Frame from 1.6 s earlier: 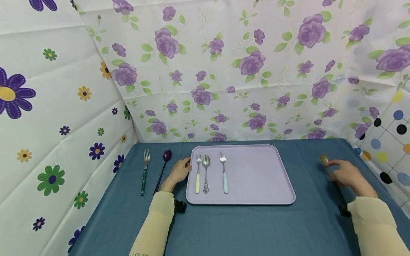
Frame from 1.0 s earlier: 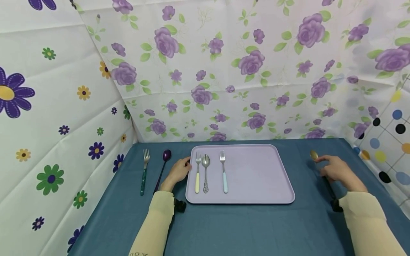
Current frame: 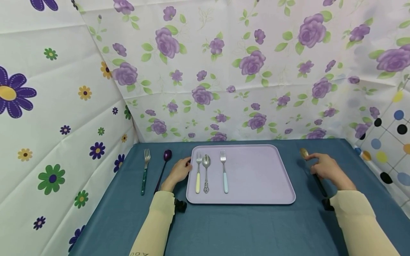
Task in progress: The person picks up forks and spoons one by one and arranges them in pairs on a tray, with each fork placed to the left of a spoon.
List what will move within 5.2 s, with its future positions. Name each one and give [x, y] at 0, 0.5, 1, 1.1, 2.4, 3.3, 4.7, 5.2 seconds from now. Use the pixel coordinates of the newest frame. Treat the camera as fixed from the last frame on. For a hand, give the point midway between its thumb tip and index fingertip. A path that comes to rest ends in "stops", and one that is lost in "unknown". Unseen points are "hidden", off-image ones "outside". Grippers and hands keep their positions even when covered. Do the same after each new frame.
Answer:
gold spoon with dark green handle: [313, 171] [308, 170] [305, 170] [304, 170] [288, 167] [277, 166] [256, 168] [250, 167]
right hand: [305, 164] [299, 163] [295, 162] [294, 161] [278, 159] [267, 158] [249, 161] [244, 160]

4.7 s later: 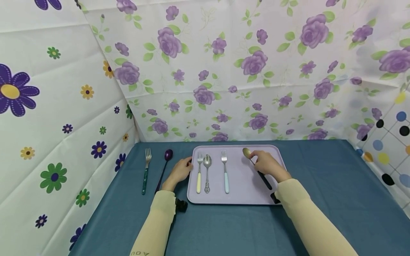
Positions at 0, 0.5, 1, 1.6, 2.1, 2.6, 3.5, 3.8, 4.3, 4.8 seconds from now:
gold spoon with dark green handle: [258, 169] [251, 168] [246, 169] [240, 171] [237, 172] [233, 172] stops
right hand: [250, 162] [245, 161] [240, 161] [235, 163] [232, 167] [230, 169] [229, 169] [230, 166] [241, 159] [258, 155]

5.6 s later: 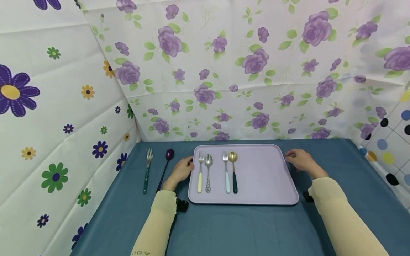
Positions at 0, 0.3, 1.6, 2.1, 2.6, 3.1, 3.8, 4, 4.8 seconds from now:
left hand: [191, 159] [191, 159] [190, 159] [182, 157] [177, 157] [170, 155] [160, 151] [157, 151] [148, 156]

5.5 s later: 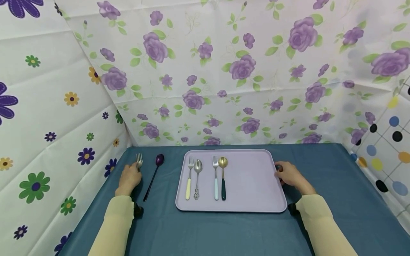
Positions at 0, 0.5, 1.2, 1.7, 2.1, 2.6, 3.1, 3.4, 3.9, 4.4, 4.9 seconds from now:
silver fork with green handle: [136, 176] [136, 177] [135, 175] [143, 172] [148, 171] [153, 170] [159, 169] [164, 169] [169, 167] [176, 166] [182, 164]
left hand: [138, 166] [138, 168] [138, 166] [146, 161] [150, 159] [155, 157] [162, 158] [166, 158] [171, 157] [179, 154] [186, 155]

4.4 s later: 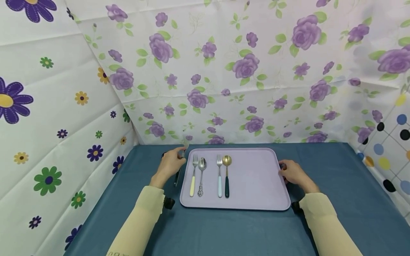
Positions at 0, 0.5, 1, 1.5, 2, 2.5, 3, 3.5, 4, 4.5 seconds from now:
silver fork with green handle: [180, 164] [186, 162] [193, 160] [208, 162] [218, 161] [226, 160] [237, 166] [241, 167] [243, 169] [244, 171]
left hand: [184, 152] [190, 153] [197, 151] [211, 151] [221, 152] [227, 152] [235, 155] [239, 158] [241, 164] [242, 168]

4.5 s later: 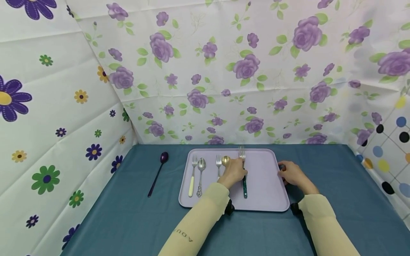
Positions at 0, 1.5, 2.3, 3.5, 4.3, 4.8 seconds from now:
left hand: [241, 169] [242, 169] [234, 157] [198, 151] [180, 157] [168, 159]

